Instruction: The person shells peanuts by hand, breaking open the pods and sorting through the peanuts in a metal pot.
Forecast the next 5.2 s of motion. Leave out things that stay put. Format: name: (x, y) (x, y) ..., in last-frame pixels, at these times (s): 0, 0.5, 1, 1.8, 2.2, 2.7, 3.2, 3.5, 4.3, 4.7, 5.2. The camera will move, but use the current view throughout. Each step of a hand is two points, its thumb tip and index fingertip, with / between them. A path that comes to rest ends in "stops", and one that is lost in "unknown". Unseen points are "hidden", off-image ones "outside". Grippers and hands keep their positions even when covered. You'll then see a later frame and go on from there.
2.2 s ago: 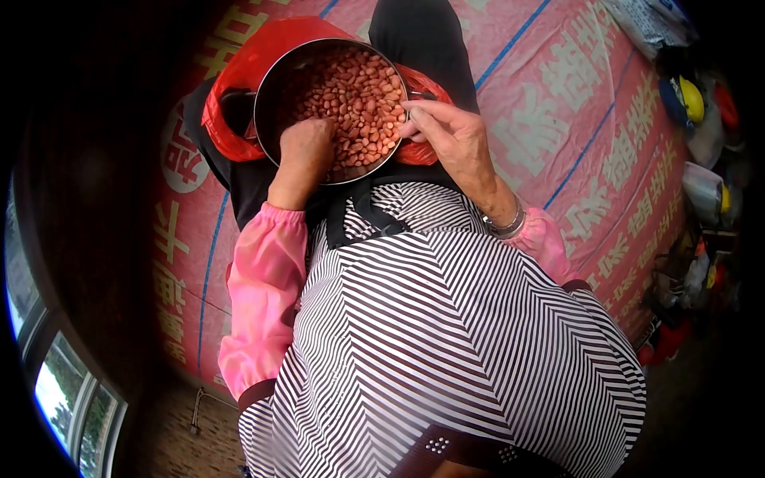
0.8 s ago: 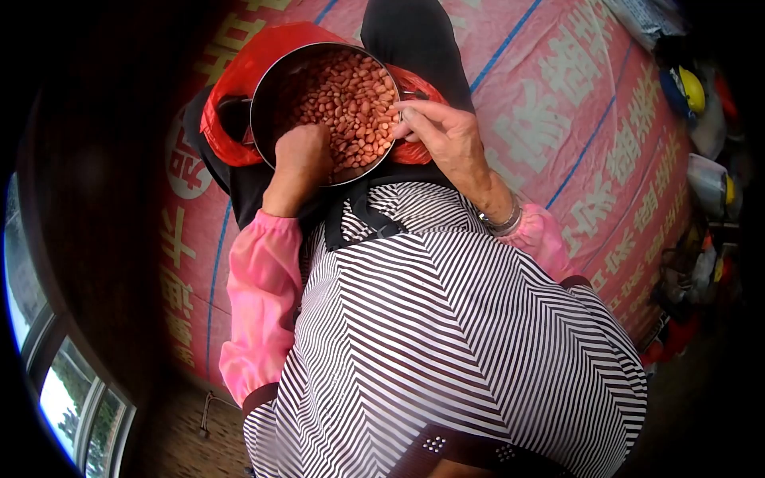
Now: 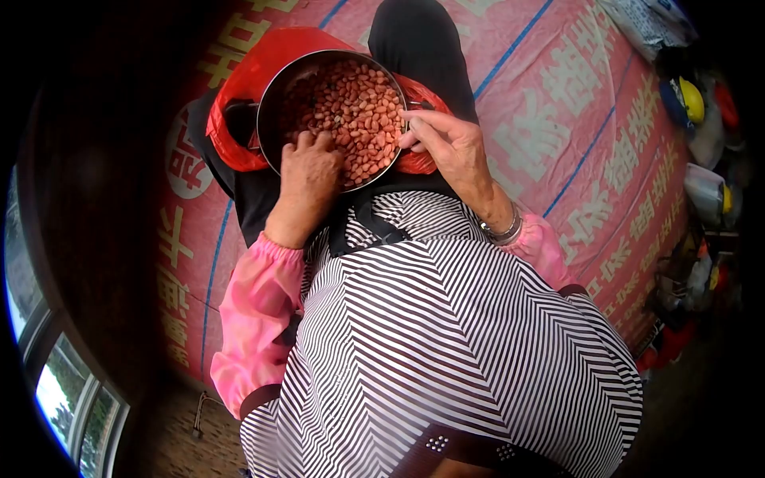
left hand: (336, 169)/(334, 164) (354, 107)/(357, 95) (323, 127)/(317, 128) (304, 94)/(313, 78) (262, 50)/(266, 39) (301, 90)/(307, 80) (254, 69)/(259, 59) (267, 68)/(271, 54) (345, 124)/(345, 114) (356, 143)/(361, 142) (371, 148)/(372, 143)

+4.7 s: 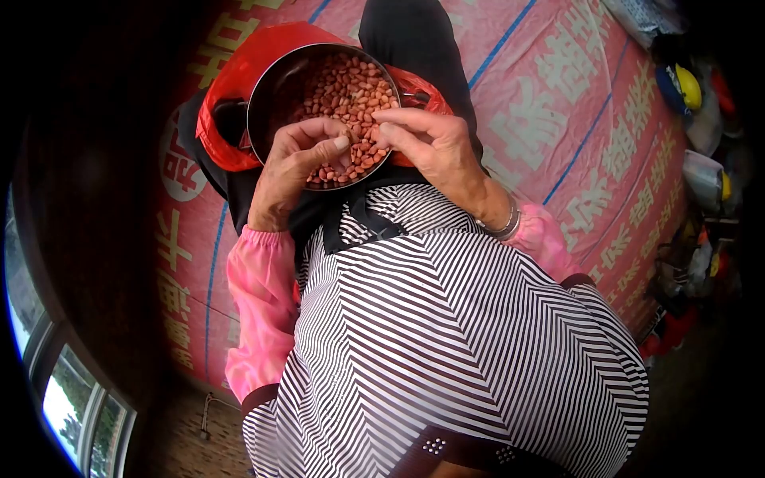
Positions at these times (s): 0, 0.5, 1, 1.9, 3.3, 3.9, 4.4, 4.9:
left hand: (344, 139)/(350, 138) (360, 144)/(361, 138) (229, 72)/(225, 66) (313, 122)/(294, 102) (336, 116)/(333, 101) (344, 132)/(339, 131) (352, 78)/(350, 71) (333, 99)/(334, 95)
right hand: (387, 130)/(378, 117) (369, 141)/(362, 123) (395, 114)/(385, 109) (409, 98)/(399, 89) stops

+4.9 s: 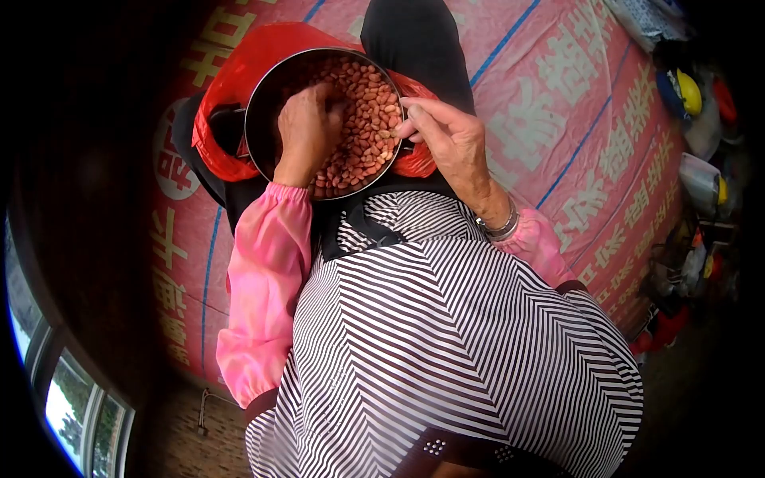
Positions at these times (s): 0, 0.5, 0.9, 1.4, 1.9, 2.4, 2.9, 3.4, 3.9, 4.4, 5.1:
left hand: (335, 104)/(335, 100) (359, 154)/(362, 137) (319, 193)/(313, 197) (324, 124)/(327, 115) (300, 158)/(300, 154) (310, 174)/(312, 164) (332, 153)/(320, 123) (373, 170)/(379, 156) (339, 193)/(346, 183) (353, 152)/(359, 136) (351, 192)/(358, 180)

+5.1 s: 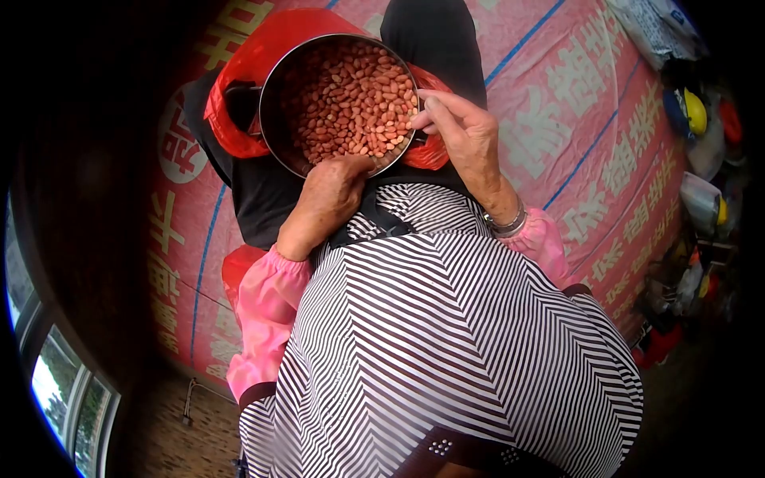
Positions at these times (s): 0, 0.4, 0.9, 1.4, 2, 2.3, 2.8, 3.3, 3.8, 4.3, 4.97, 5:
pale peanut: hidden hidden hidden hidden hidden hidden hidden (398, 125) (393, 129) (386, 136) hidden hidden
left hand: (362, 178)/(369, 166) (366, 165)/(368, 154) (404, 118)/(407, 91) (328, 137)/(327, 125) (353, 164)/(351, 156) (400, 130)/(400, 122) (401, 131)/(404, 130) (395, 126)/(406, 125) (386, 129)/(401, 128) (382, 138)/(393, 132) (324, 124)/(327, 117) (323, 126)/(325, 118)

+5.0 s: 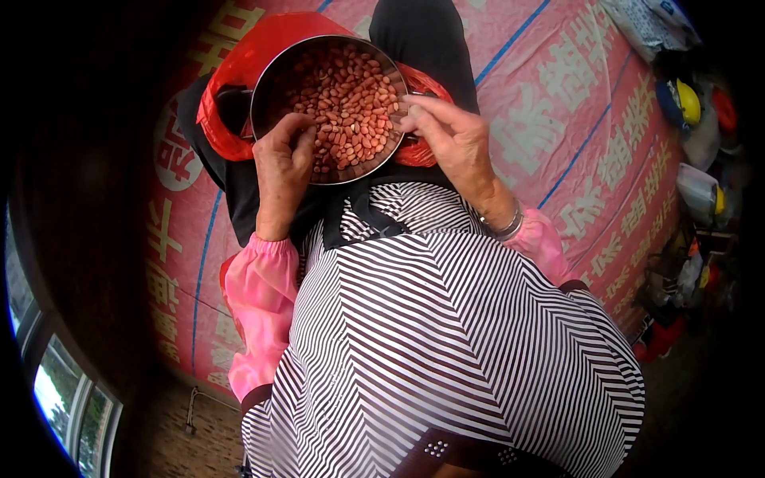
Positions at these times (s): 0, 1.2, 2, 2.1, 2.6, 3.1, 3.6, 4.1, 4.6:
left hand: (312, 128)/(314, 121) (341, 110)/(342, 101) (286, 106)/(289, 110) (254, 89)/(259, 85) (322, 132)/(326, 123) (332, 131)/(328, 129) (368, 143)/(371, 136) (365, 143)/(373, 133) (359, 140)/(370, 136)
right hand: (413, 113)/(405, 100) (423, 103)/(417, 91) stops

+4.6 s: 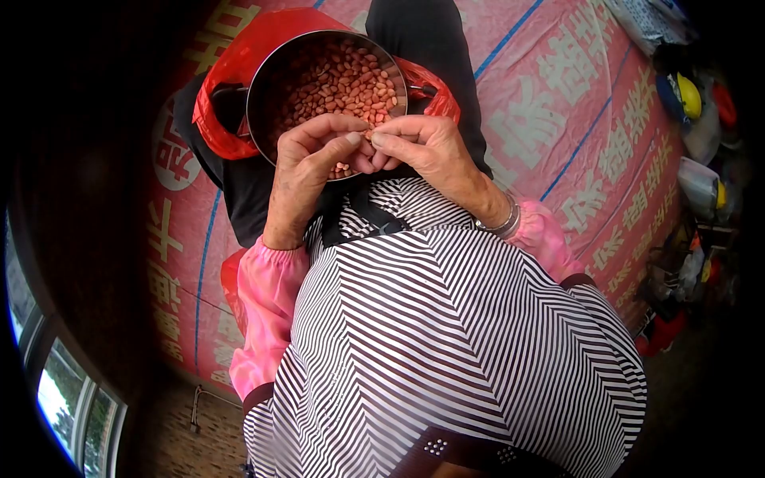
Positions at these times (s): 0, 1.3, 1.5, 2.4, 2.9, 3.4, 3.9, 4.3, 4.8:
left hand: (356, 136)/(367, 132) (230, 57)/(233, 32) (285, 67)/(290, 45) (318, 160)/(316, 157) (388, 102)/(389, 81) (375, 146)/(378, 137) (312, 101)/(312, 87) (320, 88)/(324, 78) (301, 90)/(302, 90)
right hand: (379, 138)/(367, 142) (402, 116)/(391, 102) (404, 112)/(393, 101) (407, 105)/(393, 98) stops

